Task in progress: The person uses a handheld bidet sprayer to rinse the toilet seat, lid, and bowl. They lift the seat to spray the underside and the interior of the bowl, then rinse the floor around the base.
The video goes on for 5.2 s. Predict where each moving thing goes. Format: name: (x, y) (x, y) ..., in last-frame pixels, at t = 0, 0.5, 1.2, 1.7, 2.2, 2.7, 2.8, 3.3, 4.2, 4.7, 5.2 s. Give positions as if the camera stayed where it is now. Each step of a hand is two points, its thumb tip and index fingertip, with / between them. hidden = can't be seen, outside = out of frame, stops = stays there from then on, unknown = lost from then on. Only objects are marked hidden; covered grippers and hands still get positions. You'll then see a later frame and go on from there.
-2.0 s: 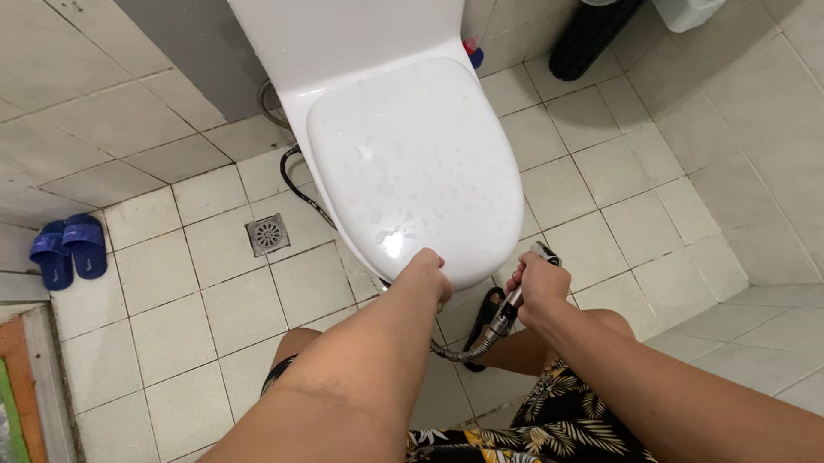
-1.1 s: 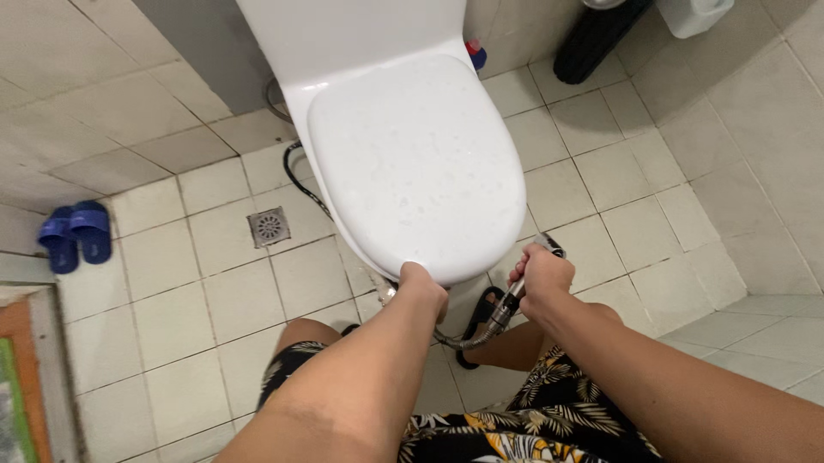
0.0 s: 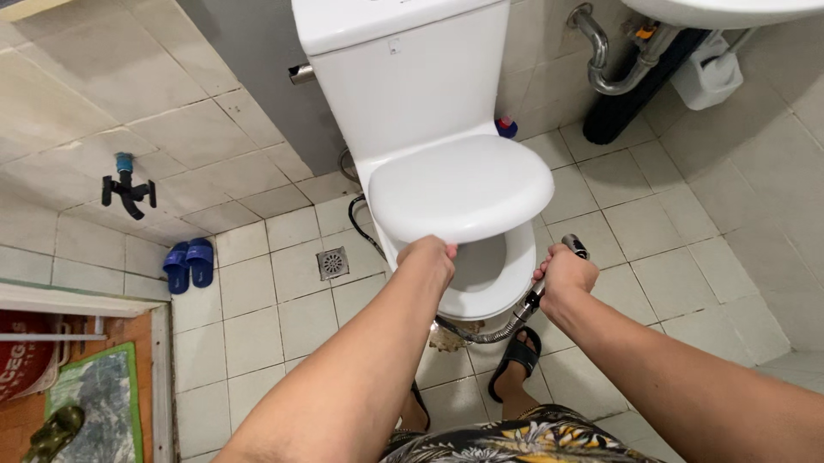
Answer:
chrome bidet sprayer with hose: (546, 277) (539, 259) (544, 224) (498, 85) (473, 101) (488, 106) (492, 102) (526, 100) (550, 117) (489, 122) (454, 129)
white toilet lid: (460, 188) (460, 155) (453, 101) (443, 111) (437, 112) (435, 105) (435, 104) (448, 84) (416, 46) (420, 53) (420, 53)
left hand: (437, 240)/(435, 238) (419, 181)/(419, 181) (381, 114)/(383, 115) (411, 131)/(411, 135) (421, 130)/(420, 137) (412, 125)/(413, 134) (412, 124)/(412, 133) (389, 75)/(389, 80) outside (428, 69)/(427, 72) (400, 79)/(394, 88)
right hand: (553, 248)/(550, 255) (540, 229)/(540, 236) (536, 198)/(537, 207) (477, 58)/(480, 72) (449, 67)/(454, 79) (465, 74)/(466, 85) (475, 68)/(475, 78) (523, 62)/(522, 77) (541, 80)/(544, 95) (469, 91)/(470, 106) (422, 100)/(420, 119)

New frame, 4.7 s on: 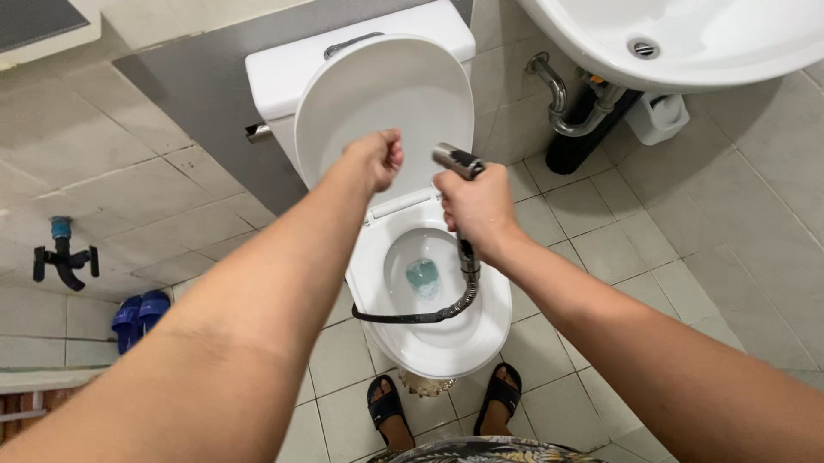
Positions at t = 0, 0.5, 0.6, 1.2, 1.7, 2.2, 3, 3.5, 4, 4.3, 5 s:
chrome bidet sprayer with hose: (461, 206) (428, 218) (421, 220) (427, 150) (418, 133) (413, 129) (409, 124) (399, 130) (390, 173) (383, 167) (428, 121)
left hand: (396, 130)/(395, 134) (369, 142)/(363, 151) (365, 141)/(358, 149) (351, 147)/(349, 149) (327, 170)/(328, 170) (314, 182)/(322, 175) (321, 183)/(327, 176) (321, 188)/(326, 179) (313, 200)/(322, 196) (318, 208)/(325, 201) (332, 208)/(338, 200)
right hand: (440, 177)/(442, 191) (395, 194)/(394, 210) (391, 197)/(392, 212) (412, 115)/(420, 129) (401, 99)/(409, 109) (393, 101)/(402, 108) (407, 86)/(415, 93) (376, 108)/(385, 114) (371, 147)/(380, 150) (362, 140)/(367, 144) (422, 90)/(425, 94)

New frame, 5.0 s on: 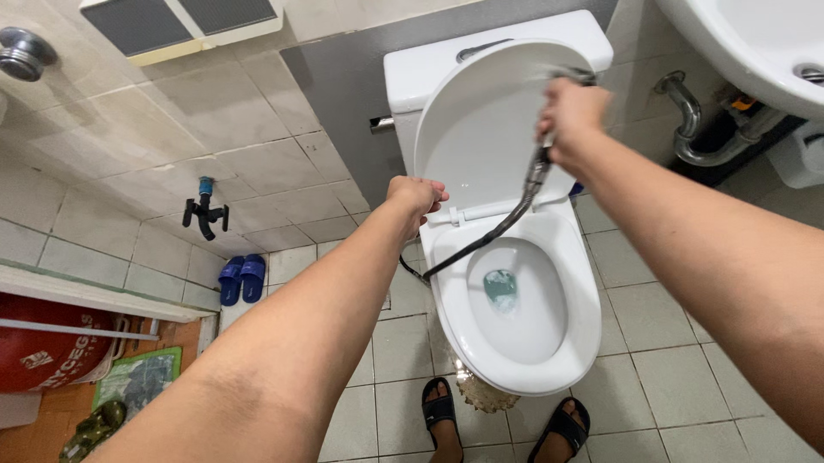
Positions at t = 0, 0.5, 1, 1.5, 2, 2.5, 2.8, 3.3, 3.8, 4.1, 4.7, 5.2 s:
chrome bidet sprayer with hose: (551, 126) (623, 163) (616, 168) (574, 184) (571, 161) (553, 139) (572, 150) (567, 135) (525, 173) (571, 213) (574, 220) (566, 223)
left hand: (436, 197)/(443, 191) (445, 201)/(452, 195) (441, 200)/(448, 192) (443, 199)/(451, 191) (442, 200)/(450, 193) (443, 207)/(449, 202) (442, 208)/(449, 203) (442, 210)/(450, 207) (442, 212)/(450, 209) (442, 214)/(450, 212) (445, 217)/(453, 218) (446, 222)/(452, 221)
right hand: (551, 94)/(554, 98) (635, 130)/(632, 132) (625, 143)/(624, 145) (577, 146)/(578, 149) (559, 135)/(565, 141) (547, 107)/(556, 117) (564, 113)/(571, 122) (556, 100)/(566, 108) (508, 145)/(515, 149) (567, 182)/(567, 184) (574, 189)/(570, 192) (568, 192)/(563, 196)

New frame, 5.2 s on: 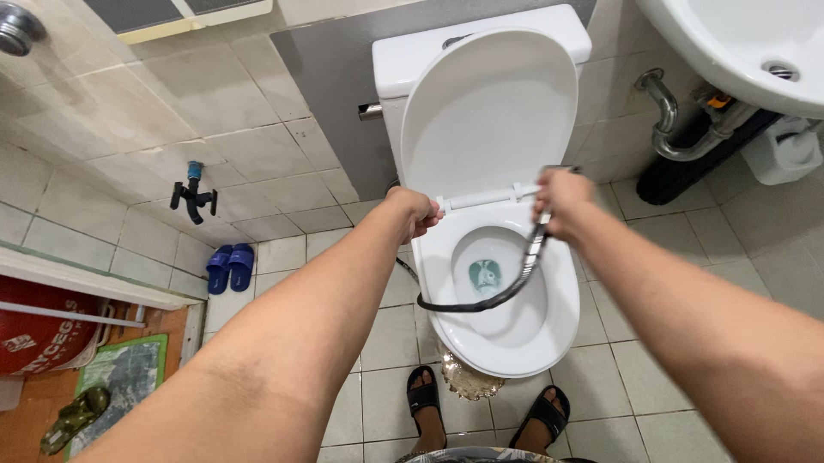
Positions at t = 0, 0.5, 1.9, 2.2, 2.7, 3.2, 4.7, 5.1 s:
chrome bidet sprayer with hose: (547, 210) (613, 213) (522, 210) (571, 206) (506, 192) (525, 195) (583, 115) (590, 189)
right hand: (550, 179)/(545, 183) (612, 187)/(613, 189) (530, 180)/(528, 181) (564, 178)/(562, 179) (509, 157)/(515, 162) (509, 165)/(512, 169) (587, 85)/(594, 93) (600, 160)/(598, 161)

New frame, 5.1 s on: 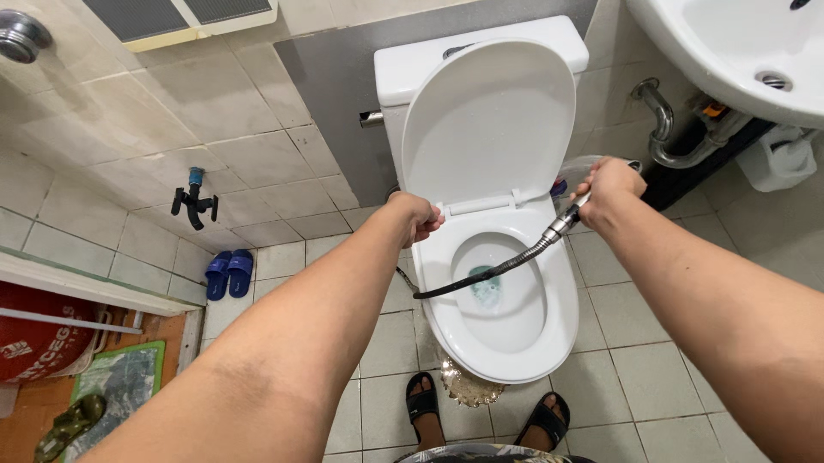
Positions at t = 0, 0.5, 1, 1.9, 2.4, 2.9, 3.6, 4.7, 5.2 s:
chrome bidet sprayer with hose: (590, 195) (475, 177) (562, 187) (575, 248) (496, 246) (480, 250) (392, 247) (376, 255) (367, 274)
left hand: (432, 216)/(438, 214) (413, 218)/(418, 217) (410, 222)/(416, 225) (425, 233)/(428, 235) (385, 213)/(386, 215) (355, 226)/(358, 227) (331, 219)/(334, 219) (342, 206)/(345, 209) (370, 232)/(374, 234)
right hand: (599, 168)/(597, 169) (463, 145)/(471, 152) (580, 160)/(578, 164) (583, 216)/(587, 223) (507, 218)/(508, 221) (485, 220)/(484, 224) (400, 221)/(398, 225) (390, 237)/(386, 239) (384, 257)/(381, 260)

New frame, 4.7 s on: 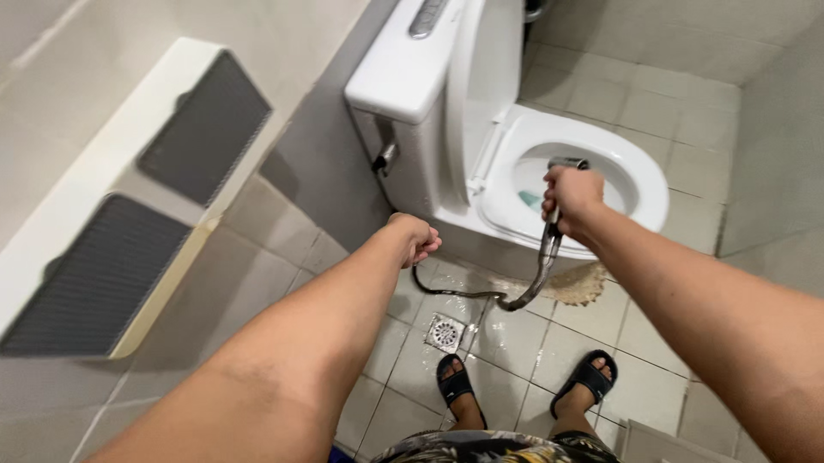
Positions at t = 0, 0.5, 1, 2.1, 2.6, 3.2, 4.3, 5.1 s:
chrome bidet sprayer with hose: (559, 206) (571, 224) (651, 258) (594, 184) (587, 190) (671, 175) (644, 164) (680, 155)
left hand: (428, 238)/(435, 235) (468, 230)/(474, 227) (472, 233)/(479, 231) (469, 232)/(473, 228) (468, 228)/(473, 225) (470, 226)/(473, 222) (504, 212)/(507, 208) (529, 201)/(532, 197)
right hand: (551, 182)/(553, 186) (567, 199)/(570, 202) (645, 225)/(638, 229) (597, 145)/(596, 158) (589, 154)/(589, 163) (683, 137)/(679, 144) (638, 124)/(642, 134) (683, 120)/(680, 125)

